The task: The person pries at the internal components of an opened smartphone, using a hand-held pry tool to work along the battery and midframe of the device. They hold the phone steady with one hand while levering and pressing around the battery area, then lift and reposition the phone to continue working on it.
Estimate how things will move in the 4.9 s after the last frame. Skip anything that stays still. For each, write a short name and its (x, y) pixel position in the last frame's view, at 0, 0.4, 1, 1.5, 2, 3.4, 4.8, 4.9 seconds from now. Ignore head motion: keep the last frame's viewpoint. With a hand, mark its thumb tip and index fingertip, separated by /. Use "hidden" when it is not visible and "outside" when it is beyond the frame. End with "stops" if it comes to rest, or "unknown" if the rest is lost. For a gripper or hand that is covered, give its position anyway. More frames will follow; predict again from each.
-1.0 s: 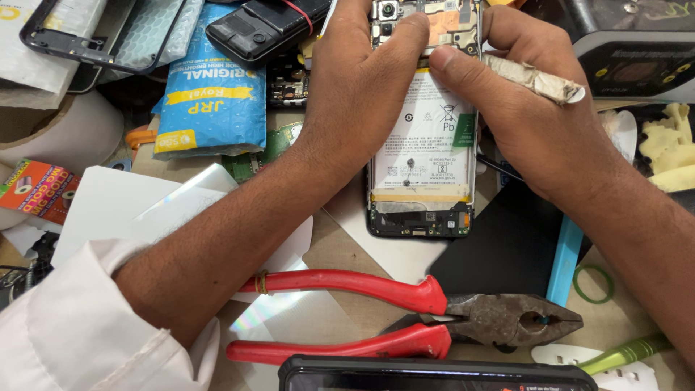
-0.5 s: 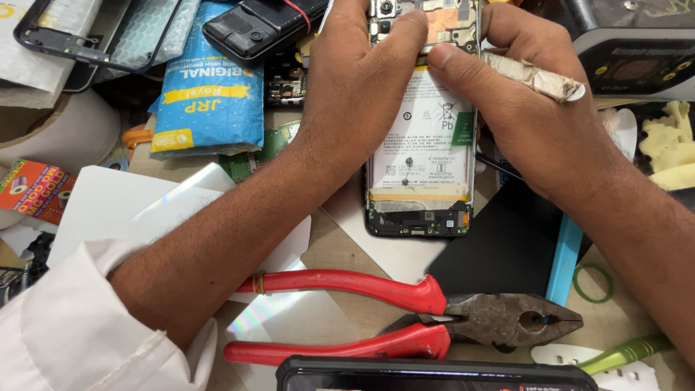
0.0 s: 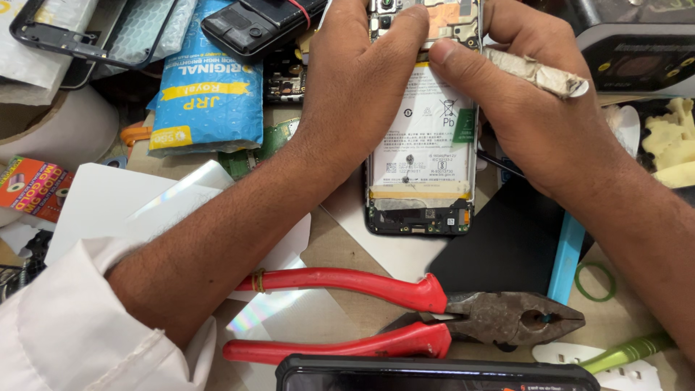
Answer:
left hand: (415, 19)/(406, 25) (416, 17)/(405, 29) (414, 17)/(405, 36) (414, 11)/(409, 44) (414, 11)/(408, 46) (411, 17)/(407, 6) (412, 18)/(406, 14) (413, 19)/(407, 15)

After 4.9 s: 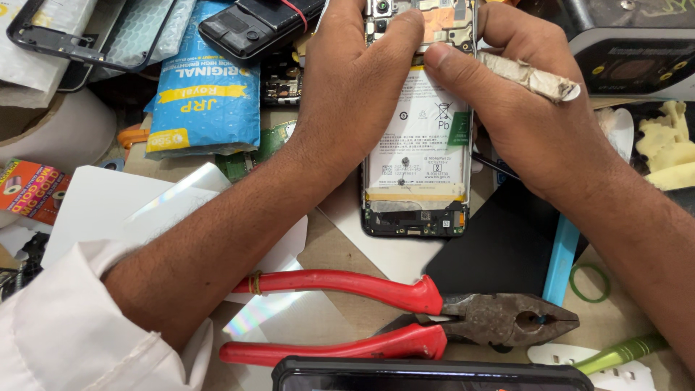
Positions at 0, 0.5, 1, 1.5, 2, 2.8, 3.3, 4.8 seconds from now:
opened smartphone with exposed battery: (419, 121) (420, 120) (419, 119) (419, 119) (419, 120) (437, 121) (431, 133) (458, 100)
tape-wrapped pry tool: (525, 75) (525, 75) (525, 74) (526, 73) (524, 74) (539, 88) (529, 94) (605, 50)
left hand: (410, 22)/(404, 18) (411, 21)/(403, 25) (412, 19)/(405, 27) (410, 19)/(401, 27) (408, 21)/(404, 23) (432, 23)/outside (430, 29)/(419, 2) (450, 23)/outside
right hand: (438, 58)/(422, 52) (439, 60)/(423, 54) (439, 58)/(423, 53) (438, 58)/(425, 54) (437, 55)/(421, 51) (456, 64)/(437, 50) (448, 73)/(428, 62) (523, 10)/(463, 6)

